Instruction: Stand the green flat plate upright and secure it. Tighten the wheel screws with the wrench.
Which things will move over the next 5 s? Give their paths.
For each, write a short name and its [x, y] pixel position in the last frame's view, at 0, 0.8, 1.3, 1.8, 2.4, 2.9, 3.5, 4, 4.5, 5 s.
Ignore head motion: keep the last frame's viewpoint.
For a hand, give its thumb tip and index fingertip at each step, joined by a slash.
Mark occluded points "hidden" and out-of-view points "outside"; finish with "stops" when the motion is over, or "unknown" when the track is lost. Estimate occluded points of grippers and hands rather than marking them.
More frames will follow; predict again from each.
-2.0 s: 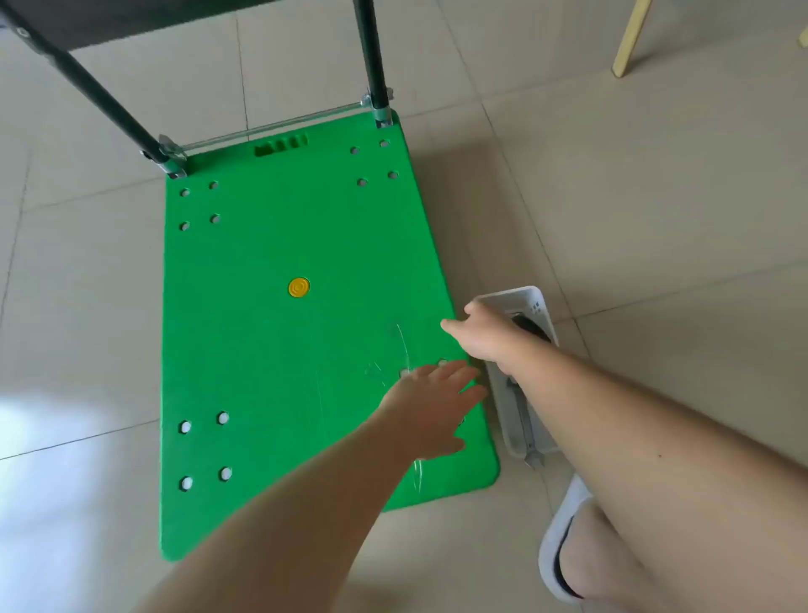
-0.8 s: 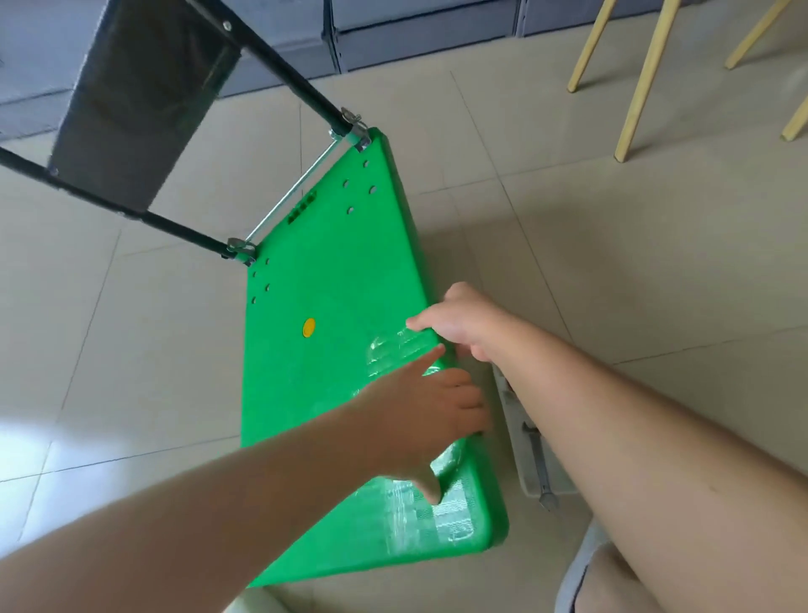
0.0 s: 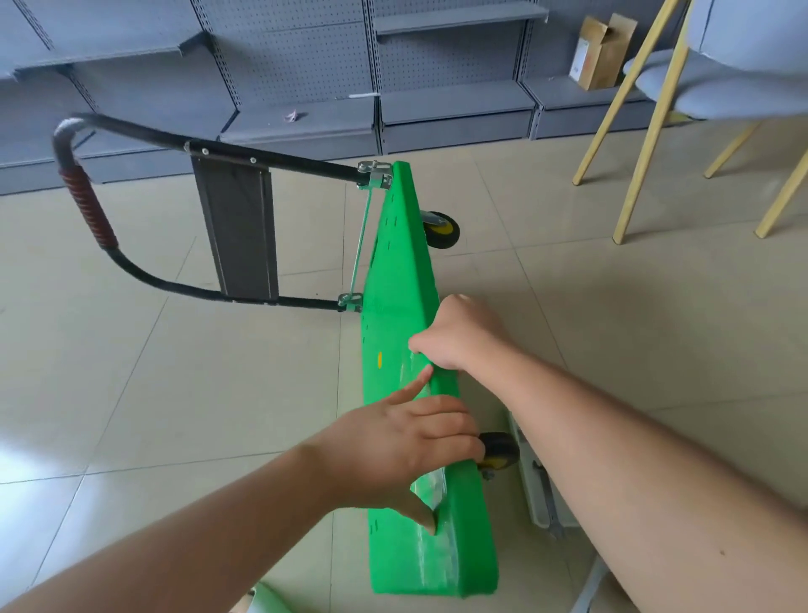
green platform cart with black handle: [401, 348] [398, 340] [397, 352] [401, 350] [413, 370] [415, 372] [420, 338] [418, 341] stops
silver open-ended wrench: [548, 495] [548, 495] [548, 495] [548, 495] [548, 505] [550, 492] [554, 404] [520, 299] [473, 328] [464, 345]
left hand: [434, 521]/[473, 444] [392, 514]/[428, 461] [422, 412]/[386, 345] [436, 430]/[398, 338] [449, 415]/[421, 326] [452, 416]/[418, 326] [456, 411]/[413, 325] [466, 472]/[446, 393] [468, 475]/[439, 366] [463, 460]/[445, 367]
right hand: [419, 344]/[434, 335] [380, 350]/[401, 348] [459, 379]/[460, 375] [523, 414]/[523, 427] [554, 499]/[560, 503] [553, 496]/[559, 494] [559, 405]/[568, 412] [526, 273]/[527, 280] [469, 301]/[463, 317] [458, 315]/[457, 332]

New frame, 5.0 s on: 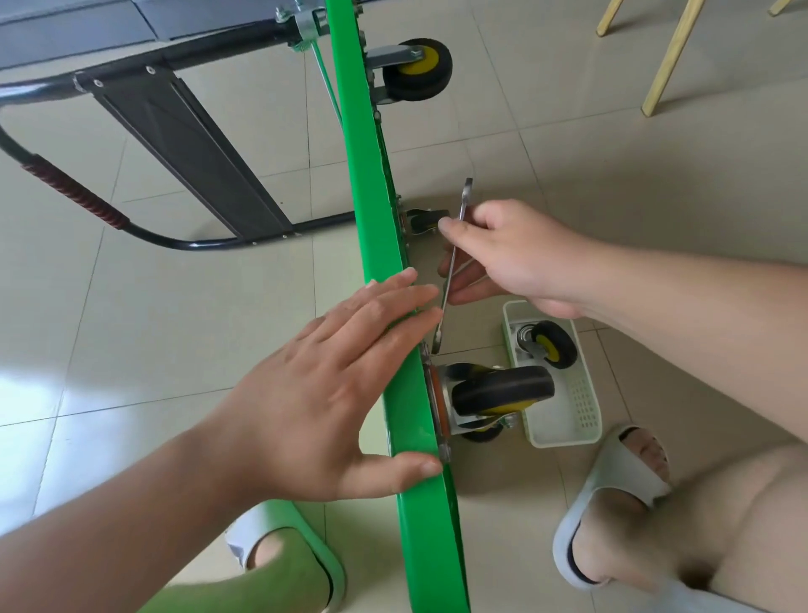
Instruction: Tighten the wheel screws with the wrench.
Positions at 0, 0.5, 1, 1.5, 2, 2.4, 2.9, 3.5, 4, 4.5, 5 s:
green platform cart with black handle: [385, 265] [383, 270] [381, 268] [381, 269] [383, 272] [379, 274] [380, 274] [385, 281] [381, 286] stops
silver open-ended wrench: [452, 265] [435, 273] [425, 272] [419, 271] [422, 277] [434, 285] [444, 307] [442, 271] [430, 278] [434, 291] [451, 280]
left hand: [446, 445]/[422, 306] [428, 436]/[410, 355] [426, 436]/[416, 360] [421, 440]/[413, 373] [421, 440]/[416, 378] [420, 437]/[416, 378] [420, 433]/[417, 378] [412, 492]/[418, 403] [416, 507]/[417, 418] [422, 501]/[422, 414] [429, 487]/[421, 394]
right hand: [442, 224]/[441, 249] [420, 239]/[423, 259] [414, 288]/[416, 264] [409, 289]/[408, 269] [417, 297]/[412, 286] [430, 298]/[420, 296] [441, 318]/[430, 318] [441, 250]/[433, 260] [424, 265]/[423, 269] [432, 300]/[426, 295] [449, 269]/[442, 261]

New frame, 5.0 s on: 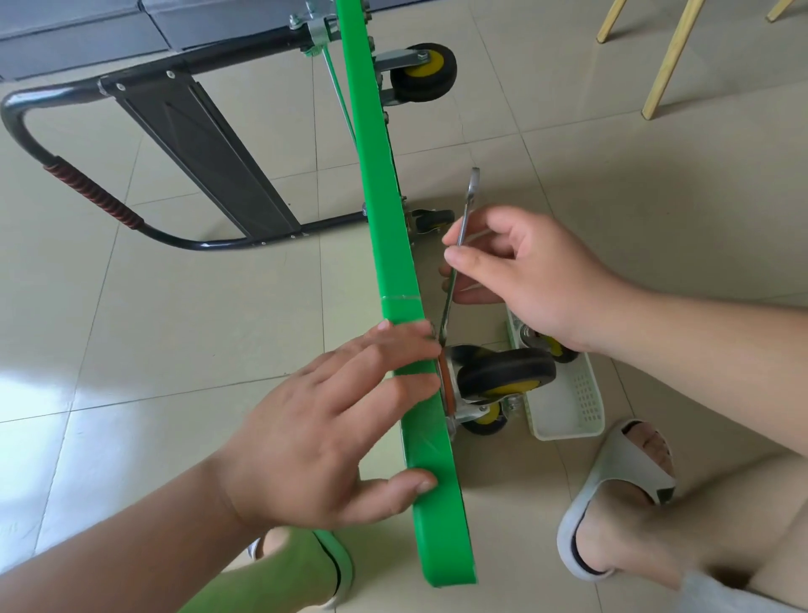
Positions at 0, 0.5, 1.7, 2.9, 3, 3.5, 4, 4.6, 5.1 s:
silver open-ended wrench: [457, 259] [458, 252] [443, 262] [443, 251] [440, 253] [434, 252] [453, 290] [452, 252] [433, 266]
left hand: [437, 448]/[429, 366] [442, 447]/[429, 328] [436, 439]/[426, 343] [438, 442]/[425, 359] [436, 445]/[423, 361] [437, 437]/[422, 370] [434, 434]/[429, 366] stops
right hand: [455, 253]/[448, 246] [454, 239]/[449, 241] [432, 261]/[433, 256] [435, 245]/[435, 248] [431, 249]/[431, 250] [421, 259]/[418, 257] [442, 315]/[439, 302] [443, 244]/[442, 244] [421, 267]/[425, 262]

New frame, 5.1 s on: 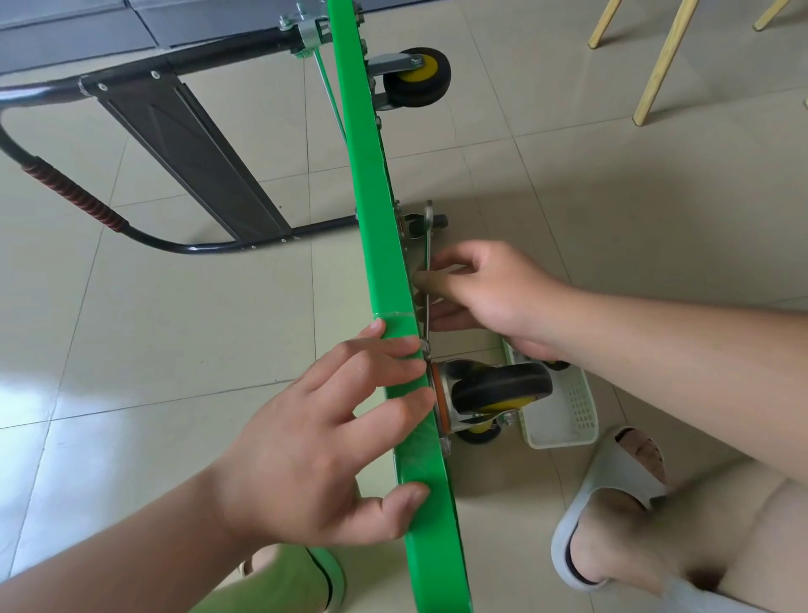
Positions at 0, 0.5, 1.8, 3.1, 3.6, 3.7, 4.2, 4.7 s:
silver open-ended wrench: [428, 278] [454, 315] [462, 324] [431, 273] [427, 272] [428, 272] [461, 334] [455, 262]
left hand: [428, 459]/[425, 384] [429, 458]/[425, 382] [433, 455]/[427, 382] [431, 484]/[450, 384] [429, 521]/[464, 436] [430, 518]/[463, 439] [438, 579]/[472, 492] [450, 592]/[476, 486]
right hand: [416, 280]/[420, 273] [445, 342]/[441, 327] [451, 357]/[447, 337] [423, 274]/[424, 276] [415, 278]/[418, 271] [418, 280]/[417, 277] [451, 361]/[449, 349] [448, 256]/[444, 255]

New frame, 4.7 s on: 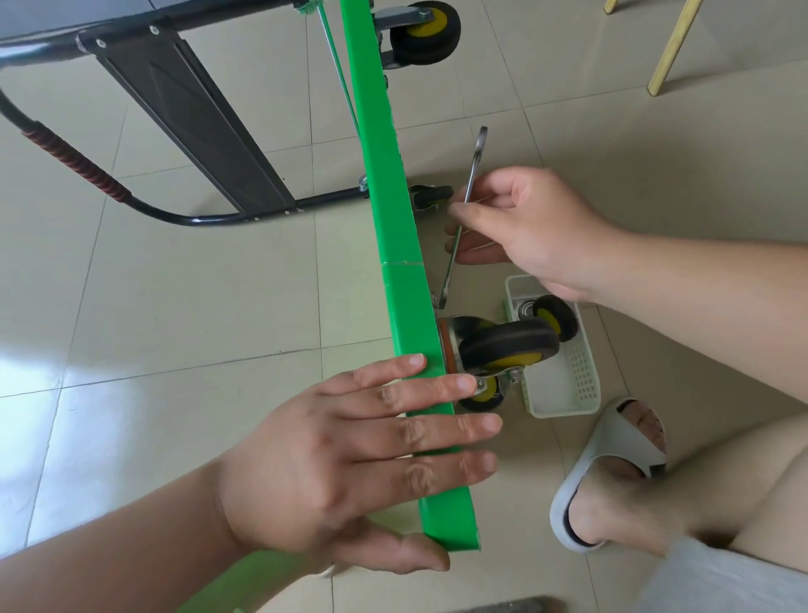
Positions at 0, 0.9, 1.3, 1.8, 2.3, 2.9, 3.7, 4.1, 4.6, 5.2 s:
silver open-ended wrench: [462, 217] [461, 221] [442, 232] [470, 283] [467, 220] [430, 232] [462, 225] [452, 219] [443, 232] [462, 212]
left hand: [453, 528]/[481, 430] [450, 534]/[454, 432] [456, 535]/[456, 434] [455, 534]/[457, 435] [461, 531]/[458, 437] [456, 534]/[456, 441] [446, 465]/[451, 414] [443, 442]/[442, 397] stops
right hand: [455, 211]/[451, 210] [452, 209]/[449, 211] [429, 231]/[428, 231] [462, 310]/[453, 288] [461, 216]/[453, 211] [416, 235]/[419, 230] [459, 229]/[452, 213] [443, 212]/[442, 208] [435, 248]/[431, 236] [458, 212]/[451, 202]

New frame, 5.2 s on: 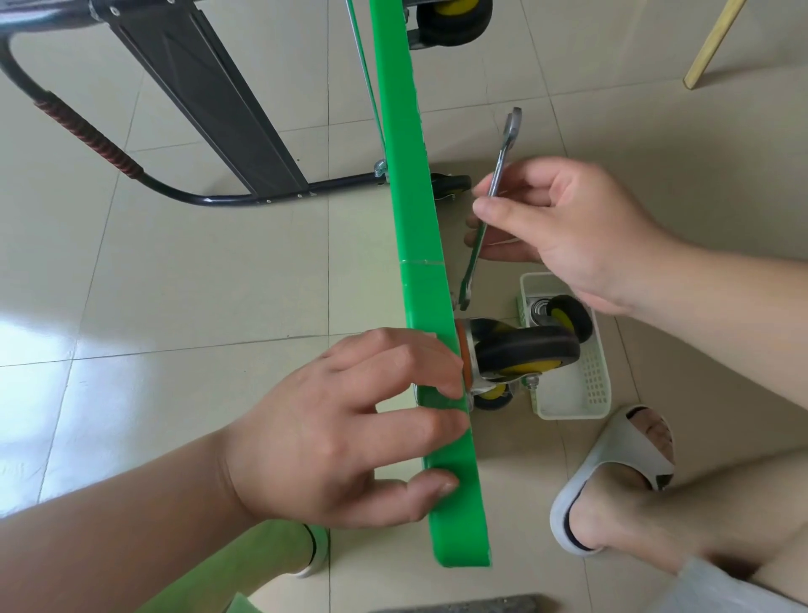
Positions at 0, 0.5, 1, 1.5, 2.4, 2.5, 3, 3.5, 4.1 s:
silver open-ended wrench: [487, 209] [453, 229] [487, 263] [483, 216] [463, 226] [465, 240] [479, 227] [464, 229] [467, 250]
right hand: [483, 209]/[476, 197] [441, 227]/[444, 226] [477, 300]/[470, 276] [477, 215]/[471, 205] [452, 240]/[447, 234] [457, 262]/[452, 250] [474, 235]/[471, 227] [456, 217]/[457, 222] [460, 240]/[467, 241]

